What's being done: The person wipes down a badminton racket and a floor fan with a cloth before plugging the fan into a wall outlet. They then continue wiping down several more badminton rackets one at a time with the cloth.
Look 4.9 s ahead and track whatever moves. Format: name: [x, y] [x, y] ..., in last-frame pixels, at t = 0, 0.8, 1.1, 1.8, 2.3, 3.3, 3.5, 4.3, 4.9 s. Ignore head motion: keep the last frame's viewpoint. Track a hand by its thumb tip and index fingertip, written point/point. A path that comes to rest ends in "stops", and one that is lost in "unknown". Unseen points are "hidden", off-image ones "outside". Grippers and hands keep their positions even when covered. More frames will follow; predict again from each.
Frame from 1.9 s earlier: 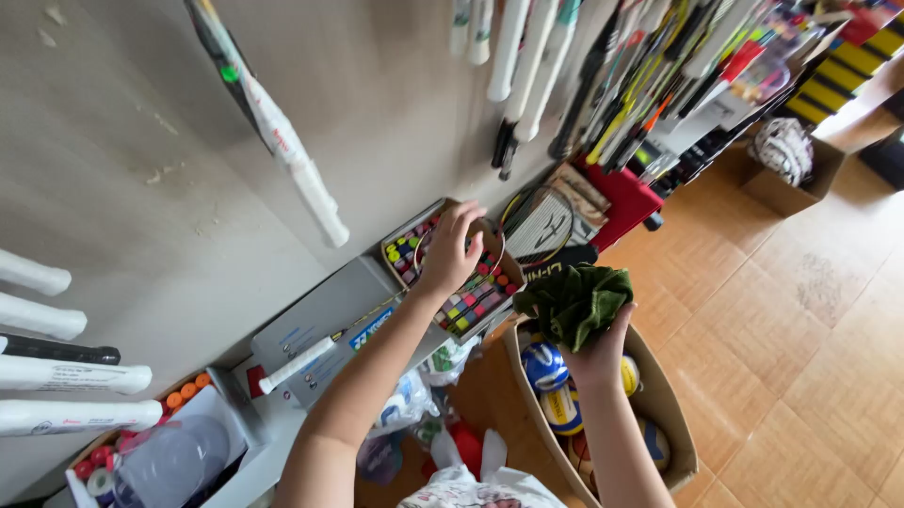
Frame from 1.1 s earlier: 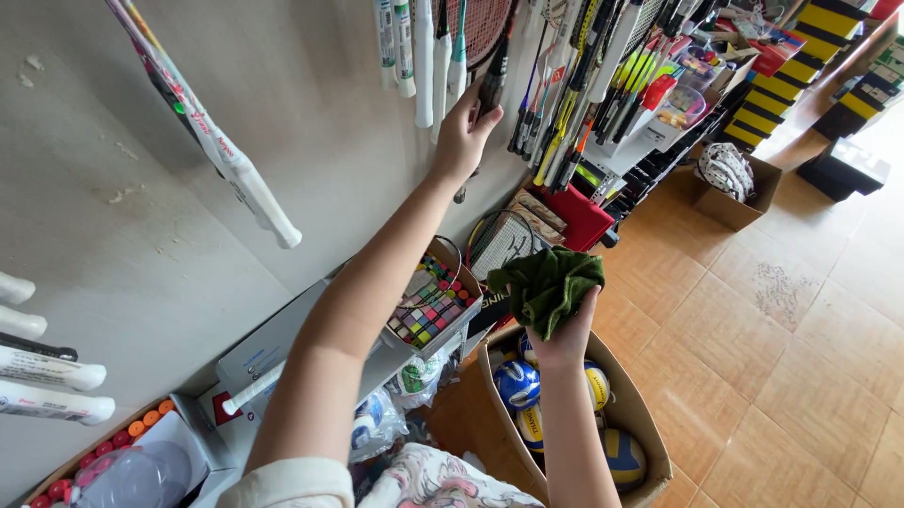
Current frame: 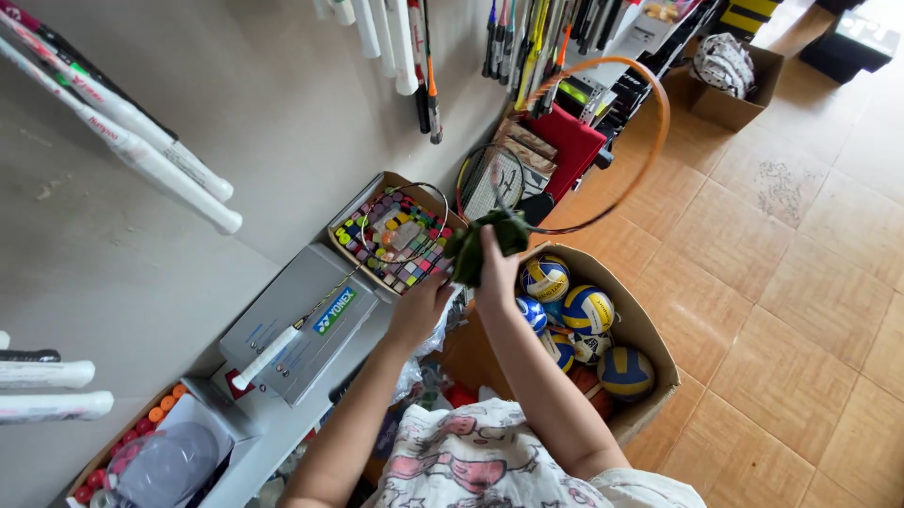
green cloth: [484, 244] [522, 231] [577, 215] [513, 271] [452, 264] [591, 169] [558, 205] [490, 291] [506, 306]
orange badminton racket with black grip: [487, 247] [477, 238] [449, 268] [430, 255] [421, 294] [421, 282] [416, 277] [413, 244] [378, 241]
left hand: [446, 292]/[444, 282] [452, 280]/[452, 272] [418, 297]/[416, 286] [405, 282]/[405, 280] [399, 313]/[396, 303] [394, 309]/[391, 300] [391, 305]/[389, 298] [397, 263]/[402, 254] [361, 255]/[369, 250]
right hand: [490, 230]/[496, 225] [537, 216]/[525, 215] [563, 203]/[580, 196] [496, 274]/[503, 247] [469, 263]/[441, 256] [568, 175]/[588, 154] [551, 193]/[563, 188] [494, 279]/[490, 276] [508, 296]/[507, 293]

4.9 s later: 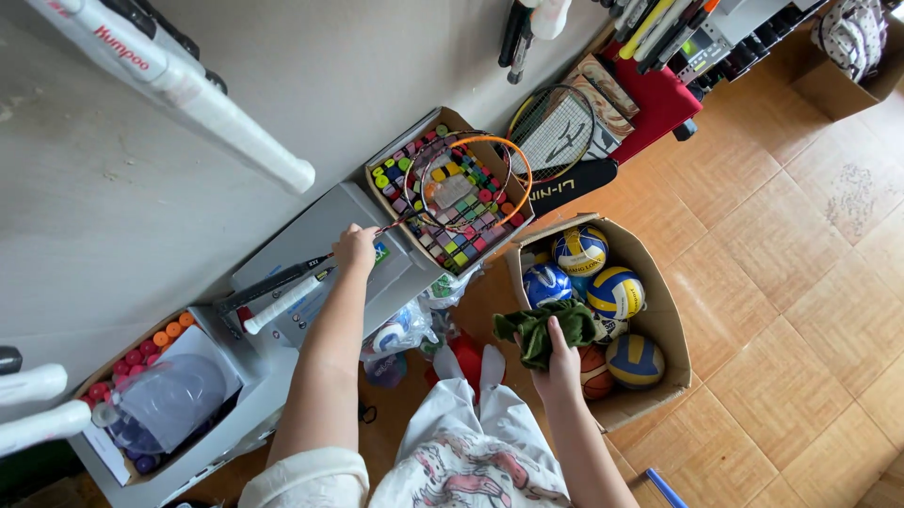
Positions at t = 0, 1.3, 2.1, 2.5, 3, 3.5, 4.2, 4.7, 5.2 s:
green cloth: [548, 330] [564, 320] [575, 329] [577, 336] [529, 317] [602, 299] [593, 300] [498, 341] [611, 286]
orange badminton racket with black grip: [393, 226] outside stops
dark teal badminton racket with white grip: [645, 27] [645, 27] [719, 41] [630, 216] [635, 283] [668, 337] [624, 340] [550, 326] [545, 344]
left hand: [370, 238]/[378, 231] [506, 151]/[500, 113] [571, 136]/[563, 92] [465, 319]/[461, 296] [464, 369]/[458, 339] [475, 405]/[456, 380] [452, 415]/[436, 399] [457, 353]/[457, 342] [454, 368]/[452, 352]
right hand: [554, 321]/[549, 313] [593, 327]/[566, 304] [618, 338]/[582, 308] [614, 339]/[582, 311] [548, 315]/[527, 298] [616, 283]/[606, 270] [607, 287]/[594, 278] [507, 328]/[494, 315] [654, 290]/[619, 263]

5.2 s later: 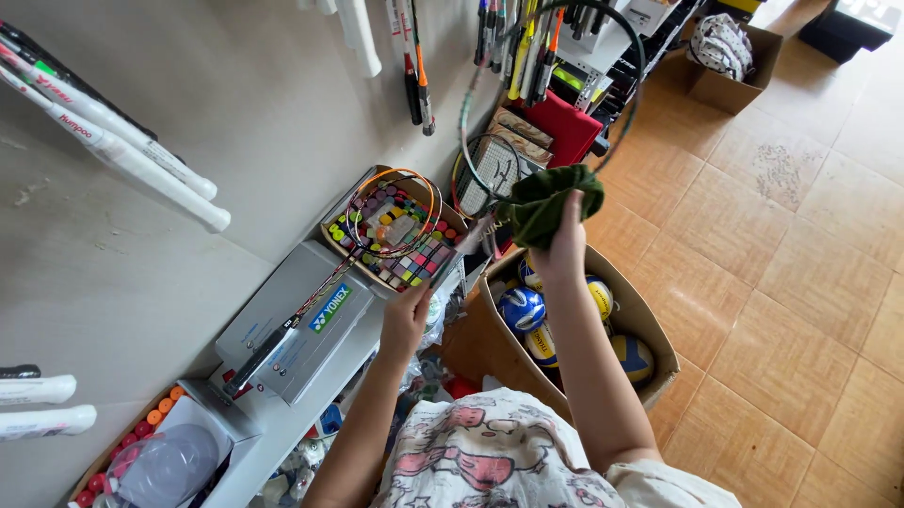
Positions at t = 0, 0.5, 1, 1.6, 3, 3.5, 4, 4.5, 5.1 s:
green cloth: [548, 202] [638, 152] [595, 133] [537, 205] [602, 215] [602, 217] [559, 207] [426, 331] outside
dark teal badminton racket with white grip: [473, 229] [442, 271] [425, 280] [433, 306] [445, 168] [457, 170] [447, 233] stops
left hand: [430, 290]/[429, 280] [388, 322]/[389, 305] [355, 325]/[359, 308] [361, 332]/[368, 318] [413, 200]/[413, 196] [434, 191]/[435, 191] [425, 190]/[415, 175] [378, 404]/[351, 399] outside
right hand: [578, 194]/[554, 184] [623, 144]/[639, 132] [588, 160]/[594, 109] [547, 217]/[523, 188] [602, 203]/[602, 201] [605, 205]/[604, 205] [561, 197]/[559, 195] [425, 327]/[415, 320] outside

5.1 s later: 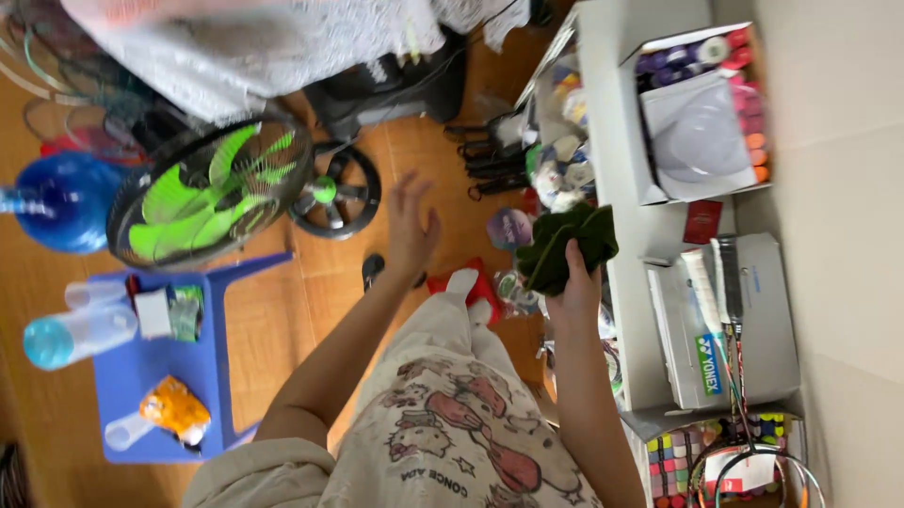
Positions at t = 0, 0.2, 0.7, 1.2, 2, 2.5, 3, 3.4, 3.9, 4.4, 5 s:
green cloth: [566, 247] [518, 218] [388, 170] [265, 84] [319, 89] [262, 81] [257, 124] [251, 132] [249, 128] [264, 113] [381, 129]
black floor fan with green blades: [212, 195] [212, 195] [212, 195] [160, 96] [158, 114] [125, 161] [120, 132] [119, 117] [113, 109] [106, 93] [49, 95]
left hand: [431, 210]/[430, 182] [325, 200]/[310, 172] [160, 199]/[128, 173] outside outside/[17, 102] outside [33, 155]/[33, 156] [45, 138]/[44, 152] [50, 139]/[52, 153] [61, 133]/[59, 137] [214, 91]/[201, 59]
right hand: [572, 245]/[582, 226] [521, 218]/[531, 201] [385, 168]/[404, 151] [255, 93]/[276, 72] [330, 56]/[331, 57] [253, 66]/[246, 47] [233, 120]/[232, 116] [227, 118]/[235, 122] [228, 124]/[234, 118] [253, 109]/[250, 95] [392, 121]/[403, 109]

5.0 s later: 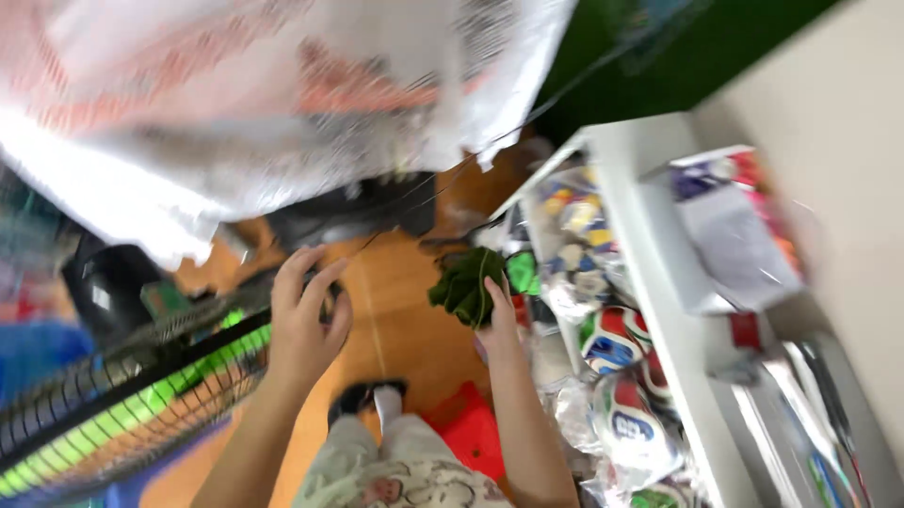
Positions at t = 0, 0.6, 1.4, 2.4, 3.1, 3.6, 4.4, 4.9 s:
green cloth: [469, 284] [512, 339] [529, 301] [669, 163] [703, 108] [690, 115] [696, 123] [683, 127]
left hand: [342, 296]/[339, 263] [387, 296]/[388, 262] [399, 281]/[395, 244] [621, 51]/[628, 30] outside outside outside [710, 26]/outside
right hand: [488, 278]/[491, 260] [535, 346]/[543, 332] [552, 306]/[559, 294] [697, 161]/[692, 156] [733, 107]/[726, 107] [718, 116]/[709, 115] [725, 122]/[714, 120] [718, 119]/[702, 112]

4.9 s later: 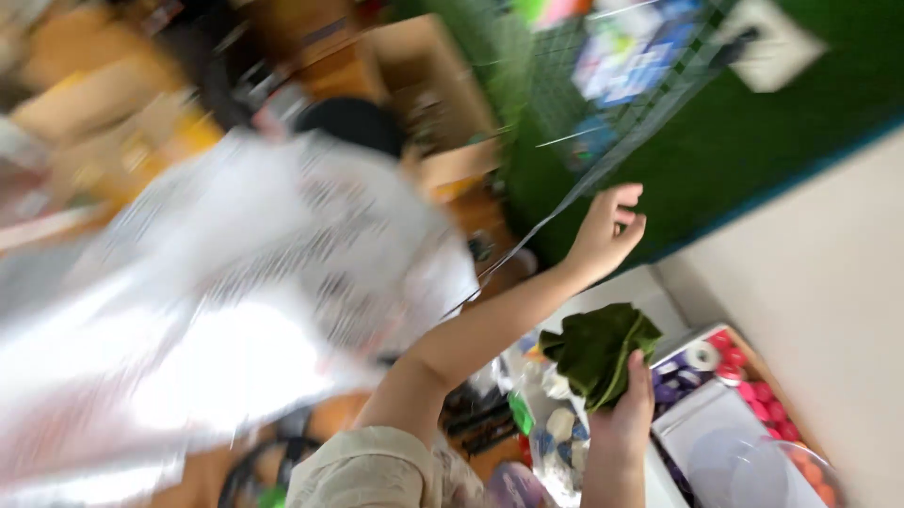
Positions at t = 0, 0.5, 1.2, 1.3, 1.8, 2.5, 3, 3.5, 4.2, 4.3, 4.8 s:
green cloth: [599, 350] [486, 372] [274, 416] [236, 416] [198, 389] [319, 385] [305, 353] [283, 367] [236, 393] stops
black floor fan with green blades: outside outside outside outside outside outside outside [67, 502] [53, 495] [53, 494] [46, 495]
left hand: [641, 222]/[635, 190] [441, 343]/[434, 319] [151, 488]/[145, 454] [152, 497]/[144, 453] [224, 427]/[134, 376] [222, 435]/[204, 411] outside outside outside stops
right hand: [640, 354]/[628, 330] [511, 364]/[499, 343] [283, 408]/[291, 374] [245, 412]/[258, 373] [274, 367]/[238, 350] [304, 369]/[311, 357] [295, 330]/[304, 326] [264, 335]/[272, 349] [219, 391]/[225, 381] stops

